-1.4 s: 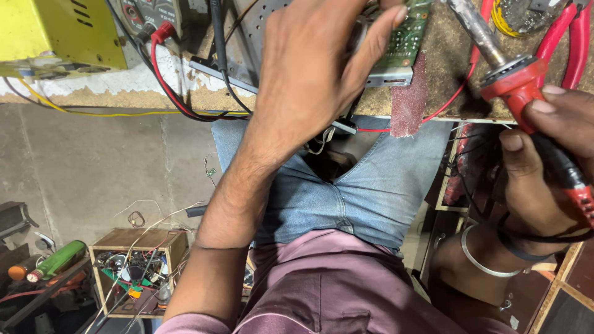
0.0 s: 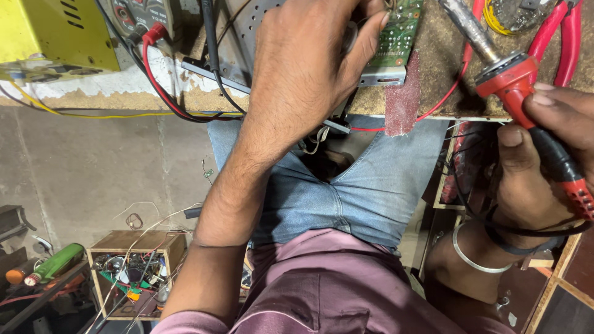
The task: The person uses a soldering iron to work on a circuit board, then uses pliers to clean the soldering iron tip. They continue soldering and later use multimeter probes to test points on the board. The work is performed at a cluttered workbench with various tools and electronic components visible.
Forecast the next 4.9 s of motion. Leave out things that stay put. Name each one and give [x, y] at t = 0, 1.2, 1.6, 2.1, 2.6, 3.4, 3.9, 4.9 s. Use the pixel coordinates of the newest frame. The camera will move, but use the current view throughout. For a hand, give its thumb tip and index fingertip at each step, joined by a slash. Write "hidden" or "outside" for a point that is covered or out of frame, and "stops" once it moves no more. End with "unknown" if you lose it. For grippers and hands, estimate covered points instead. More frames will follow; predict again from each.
red and black soldering iron: [510, 82] [499, 89] [499, 88] [493, 83] [514, 68] [521, 64] [510, 71] [512, 51]
left hand: [384, 23]/[370, 13] [383, 20]/[369, 13] [382, 21]/[366, 12] [382, 23]/[368, 14] [384, 26]/[370, 14] [385, 30]/[367, 18] [383, 30]/[367, 19] [372, 9]/[358, 4]
right hand: [506, 131]/[533, 112] [498, 138]/[525, 123] [500, 136]/[529, 121] [492, 134]/[521, 115] [519, 119]/[548, 98] [533, 116]/[556, 91] [527, 120]/[556, 95] [566, 64]/[527, 69]

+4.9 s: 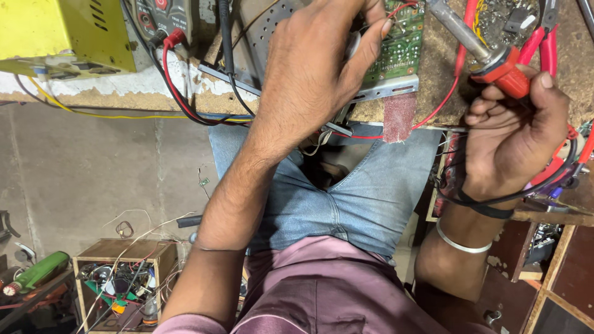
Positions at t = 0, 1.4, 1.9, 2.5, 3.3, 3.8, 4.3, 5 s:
red and black soldering iron: [502, 71] [538, 162] [557, 184] [343, 164] [382, 175] [386, 183] [380, 165] [379, 180]
red-handled needle-nose pliers: [546, 35] [546, 35] [546, 35] [546, 35] [589, 69] [552, 171] [381, 294] [479, 219]
left hand: [381, 29]/[368, 24] [390, 7]/[378, 8] [381, 17]/outside [370, 196]/[372, 182] [378, 198]/[384, 184] [388, 200]/[377, 187] [374, 182]/[381, 171] [380, 195]/[371, 177]
right hand: [551, 83]/[516, 87] [564, 170]/[539, 161] [578, 224]/[572, 191] [458, 166]/[500, 156] [550, 90]/[579, 76] [529, 180]/[512, 159] [371, 318]/[343, 308] [452, 252]/[435, 211]

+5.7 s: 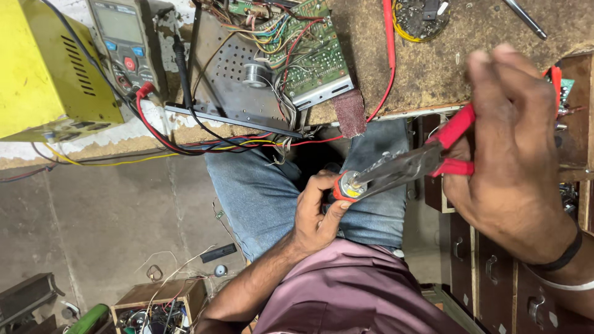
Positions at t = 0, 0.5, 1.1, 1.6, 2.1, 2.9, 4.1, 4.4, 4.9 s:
red-handled needle-nose pliers: [436, 156] [431, 153] [429, 172] [431, 181] [433, 180] [435, 182] [426, 175] [425, 178] [420, 184]
right hand: [457, 143]/[483, 58] [454, 142]/[470, 68] [447, 166]/[454, 86] [456, 182]/[430, 114] [447, 187]/[434, 136] [457, 189]/[455, 101] [466, 170]/[468, 87] [462, 169]/[470, 90] [451, 174]/[455, 104]

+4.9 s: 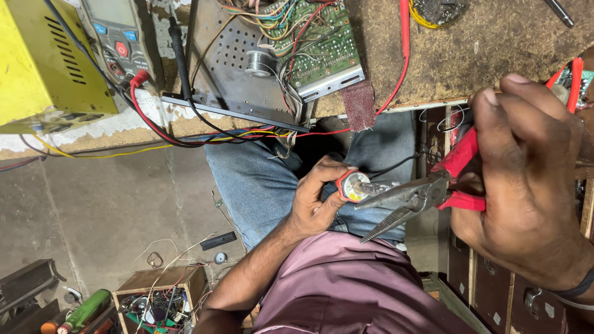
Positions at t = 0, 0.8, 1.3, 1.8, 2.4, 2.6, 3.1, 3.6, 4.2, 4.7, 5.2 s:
red-handled needle-nose pliers: [442, 186] [446, 190] [446, 189] [444, 190] [450, 188] [455, 181] [484, 173] [468, 174] [471, 174] [469, 179] [460, 183]
right hand: [467, 173]/[481, 98] [481, 176]/[486, 97] [451, 189]/[463, 126] [423, 205]/[467, 145] [461, 192]/[451, 156] [473, 201]/[449, 173] [486, 164]/[480, 121] [492, 145]/[503, 102] [488, 140]/[500, 111] [474, 150]/[486, 119] [471, 182]/[449, 156]

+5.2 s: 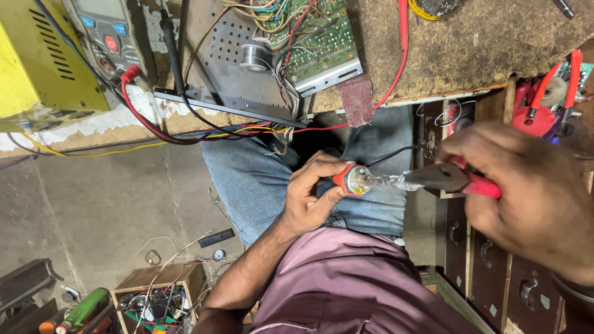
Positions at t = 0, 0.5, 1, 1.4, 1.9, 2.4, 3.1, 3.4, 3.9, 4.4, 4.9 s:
red and black soldering iron: [355, 180] [358, 180] [361, 182] [361, 181] [359, 178] [360, 175] [372, 157] [413, 154] [565, 20] outside outside
red-handled needle-nose pliers: [461, 179] [466, 166] [463, 165] [463, 165] [459, 168] [568, 64] outside stops
left hand: [350, 191]/[345, 168] [355, 194]/[356, 171] [354, 198]/[357, 174] [355, 197]/[357, 174] [356, 192]/[356, 169] [354, 192]/[358, 167] [363, 186]/[374, 155] [393, 205]/[393, 151] [393, 235]/[403, 193] [374, 217]/[383, 189] [371, 207]/[378, 181]
right hand: [471, 178]/[449, 152] [478, 152]/[473, 109] [488, 137]/[499, 100] [487, 143]/[496, 117] [471, 164]/[457, 135] [531, 72]/[522, 60] [459, 146]/[470, 128] [405, 177]/[391, 180] [557, 66]/[586, 44] outside outside

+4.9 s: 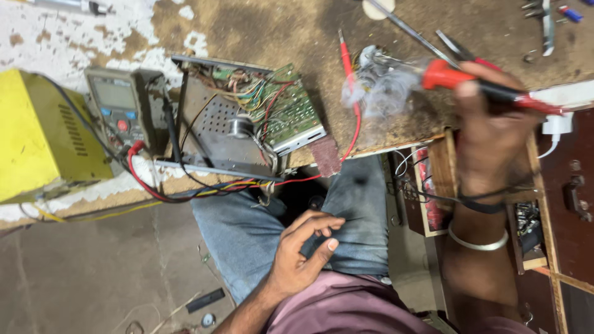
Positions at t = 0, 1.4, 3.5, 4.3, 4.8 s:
red and black soldering iron: [440, 75] [436, 153] [350, 153] stops
left hand: [337, 243]/[340, 221] [269, 119]/[247, 86] unknown
right hand: [471, 87]/[472, 76] [459, 156]/[446, 151] [357, 185]/[365, 162] [355, 184]/[365, 162] [350, 182]/[364, 163]

